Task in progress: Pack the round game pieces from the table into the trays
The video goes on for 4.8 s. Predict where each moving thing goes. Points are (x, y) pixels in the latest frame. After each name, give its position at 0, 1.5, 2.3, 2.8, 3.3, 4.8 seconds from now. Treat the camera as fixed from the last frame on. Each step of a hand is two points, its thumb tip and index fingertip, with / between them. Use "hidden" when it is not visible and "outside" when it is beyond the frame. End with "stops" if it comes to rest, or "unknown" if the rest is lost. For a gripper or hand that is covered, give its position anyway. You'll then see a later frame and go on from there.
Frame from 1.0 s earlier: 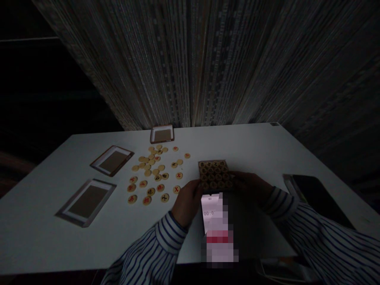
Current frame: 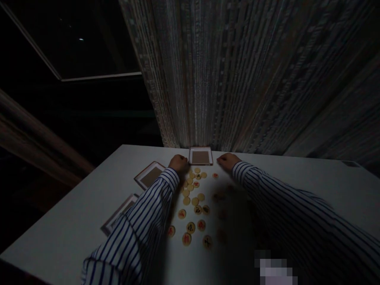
printed box lid: (201, 156) (278, 250) (272, 256) (288, 283) (286, 235) (279, 227)
left hand: (186, 160)/(187, 164) (226, 228)/(237, 235) (237, 254)/(234, 231) (255, 249)/(256, 223) (273, 248)/(240, 207) (265, 229)/(260, 210)
right hand: (217, 159)/(217, 163) outside/(308, 257) (345, 275)/(318, 242) (314, 257)/(284, 227) (338, 253)/(311, 223) (306, 258)/(291, 232)

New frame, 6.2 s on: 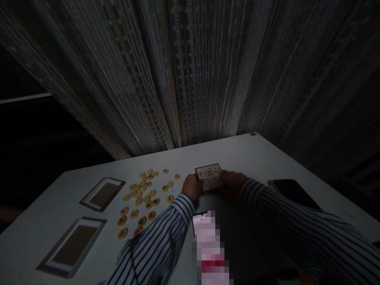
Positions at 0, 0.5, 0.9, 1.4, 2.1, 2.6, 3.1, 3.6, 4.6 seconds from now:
printed box lid: (210, 177) (223, 158) (223, 157) (223, 157) (223, 157) (222, 156) (223, 157) (224, 154) (225, 157)
left hand: (201, 181)/(201, 178) (219, 155)/(218, 154) (224, 158)/(219, 149) (225, 161)/(220, 149) (223, 159)/(222, 154) (222, 154)/(219, 152) (216, 145)/(214, 146) (218, 146)/(219, 146) (219, 148)/(216, 148)
right hand: (218, 190)/(217, 177) (231, 161)/(231, 153) (231, 158)/(231, 148) (232, 158)/(229, 150) (232, 158)/(230, 150) (232, 154)/(230, 148) (232, 152)/(231, 149) (233, 145)/(232, 144) (234, 149)/(233, 147)

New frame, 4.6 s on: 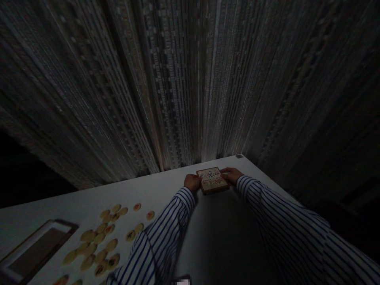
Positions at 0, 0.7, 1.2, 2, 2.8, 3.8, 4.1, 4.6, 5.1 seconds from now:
white-rimmed cardboard tray: hidden hidden hidden outside outside outside outside (144, 244) (174, 245)
left hand: (203, 175)/(200, 174) (205, 179)/(203, 175) (211, 190)/(203, 176) (177, 205)/(176, 189) outside outside outside outside/(117, 263) (153, 281)/(158, 255)
right hand: (219, 177)/(218, 173) (220, 175)/(218, 170) (219, 185)/(216, 173) (203, 183)/(200, 171) outside unknown

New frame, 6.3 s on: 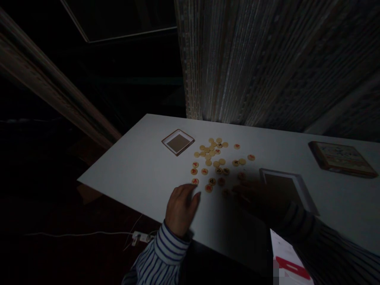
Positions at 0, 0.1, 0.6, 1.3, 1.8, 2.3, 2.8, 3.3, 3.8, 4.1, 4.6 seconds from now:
round game piece with red character: (195, 182) (195, 182) (195, 182) (217, 185) hidden hidden hidden hidden hidden hidden hidden
left hand: (197, 194)/(198, 186) (197, 191)/(196, 183) (196, 185)/(195, 178) (219, 192)/(215, 185) (276, 199)/(276, 196) (278, 203)/(278, 197) (273, 199)/(272, 200) (274, 199)/(273, 199) (274, 202)/(273, 193) (242, 192)/(243, 189) (196, 176)/(192, 171)
right hand: (236, 195)/(233, 197) (233, 194)/(230, 197) (219, 188)/(213, 185) (225, 186)/(219, 187) (289, 204)/(275, 195) (319, 205)/(305, 201) (314, 211)/(304, 210) (309, 208)/(299, 208) (313, 206)/(300, 199) (300, 191)/(286, 186) (225, 177)/(222, 178)

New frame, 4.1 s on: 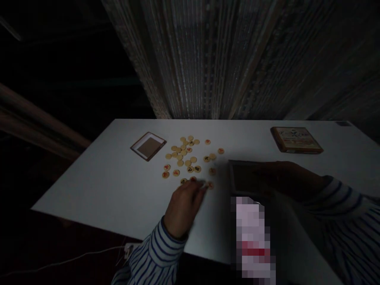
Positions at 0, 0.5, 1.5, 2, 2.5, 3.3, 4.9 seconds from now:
left hand: (203, 190)/(206, 186) (163, 181)/(161, 175) (200, 191)/(204, 184) (232, 189)/(235, 186) (230, 186)/(230, 177) (231, 187)/(231, 178) (169, 177)/(169, 170)
right hand: (256, 178)/(247, 174) (190, 176)/(190, 177) (204, 187)/(200, 183) (243, 193)/(233, 186) (257, 186)/(253, 185) (254, 190)/(254, 193) unknown

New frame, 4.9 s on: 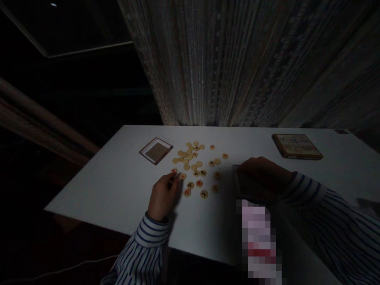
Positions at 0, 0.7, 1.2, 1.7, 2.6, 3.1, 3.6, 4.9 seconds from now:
round game piece with red character: (183, 177) (183, 177) (183, 177) (183, 177) (183, 177) (183, 177) (183, 177) (186, 162)
left hand: (178, 179)/(177, 173) (174, 172)/(175, 166) (220, 185)/(224, 176) (243, 186)/(243, 181) (234, 189)/(238, 183) (233, 190)/(236, 183) (225, 185)/(229, 178) (186, 161)/(187, 158)

